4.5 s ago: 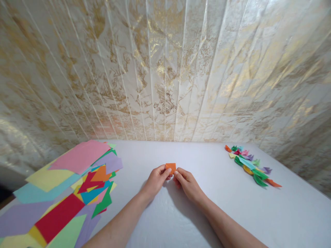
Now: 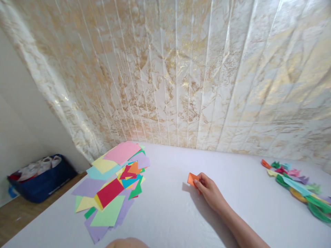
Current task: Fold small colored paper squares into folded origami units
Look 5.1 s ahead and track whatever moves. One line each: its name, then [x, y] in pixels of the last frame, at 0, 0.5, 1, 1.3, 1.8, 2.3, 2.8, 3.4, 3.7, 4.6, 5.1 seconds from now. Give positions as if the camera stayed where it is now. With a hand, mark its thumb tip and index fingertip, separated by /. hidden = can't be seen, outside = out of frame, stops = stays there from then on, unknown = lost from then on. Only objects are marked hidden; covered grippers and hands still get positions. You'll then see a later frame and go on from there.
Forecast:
small folded orange paper: [192, 179] [194, 177] [196, 173] [195, 175] [194, 174] [194, 176] [193, 176] [192, 177] [192, 175] [192, 177] [192, 179]
right hand: [195, 180]/[198, 186] [196, 179]/[200, 184] [198, 175]/[201, 180] [196, 178]/[197, 180] [197, 177]/[198, 179] [197, 175]/[199, 180] [197, 175]/[199, 180] [196, 177]/[199, 181] [194, 177]/[197, 179] [192, 181]/[194, 186] [193, 184]/[196, 188]

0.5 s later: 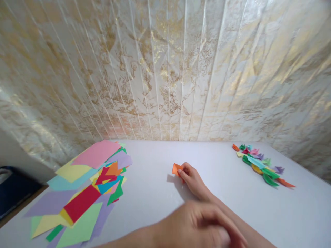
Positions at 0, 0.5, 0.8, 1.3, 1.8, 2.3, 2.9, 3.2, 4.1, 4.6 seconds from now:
left hand: [223, 236]/outside [176, 169]/[172, 170] [176, 170]/[174, 172] [175, 170]/[172, 172] [175, 170]/[175, 165] [176, 170]/[176, 174] [176, 171]/[174, 175] [177, 170]/[174, 174] [177, 169]/[175, 172] [174, 166]/[173, 173]

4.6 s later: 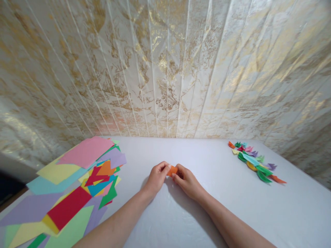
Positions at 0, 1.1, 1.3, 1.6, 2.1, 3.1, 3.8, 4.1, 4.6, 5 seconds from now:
left hand: [172, 165]/[171, 172] [173, 166]/[171, 174] [173, 166]/[173, 171] [173, 168]/[172, 169] [170, 165]/[170, 166] [172, 179]/[178, 179] [172, 178]/[178, 180] [172, 179]/[176, 183] [170, 179]/[175, 184] [170, 183]/[178, 181]
right hand: [173, 175]/[177, 178] [175, 169]/[178, 175] [176, 170]/[178, 177] [179, 168]/[181, 173] [180, 171]/[175, 169] [185, 174]/[179, 172] [183, 174]/[180, 175] [182, 172]/[179, 174] stops

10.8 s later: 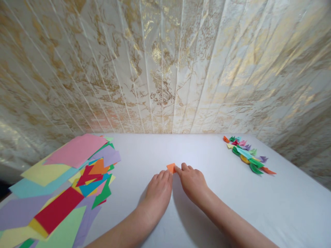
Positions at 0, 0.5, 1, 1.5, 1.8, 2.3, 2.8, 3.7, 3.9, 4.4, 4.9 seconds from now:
left hand: [164, 184]/[172, 177] [165, 184]/[172, 177] [166, 184]/[171, 178] [160, 170]/[167, 166] [161, 171]/[167, 163] [163, 172]/[169, 166] [164, 170]/[170, 169] [167, 171]/[170, 173] stops
right hand: [185, 176]/[177, 171] [183, 182]/[173, 176] [185, 173]/[180, 172] [178, 175]/[172, 173] [177, 174]/[172, 175] [176, 173]/[172, 173] [176, 172]/[170, 174] [181, 174]/[172, 176] [181, 176]/[173, 178] [182, 176]/[174, 178] [182, 175]/[172, 175]

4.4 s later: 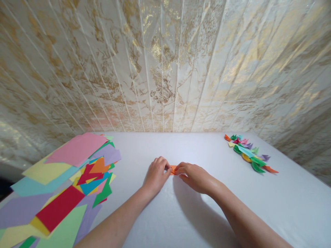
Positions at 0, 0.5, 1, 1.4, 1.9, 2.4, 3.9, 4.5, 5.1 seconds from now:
right hand: [182, 175]/[174, 177] [183, 173]/[172, 174] [182, 172]/[175, 176] [178, 170]/[173, 173] [177, 170]/[174, 171] stops

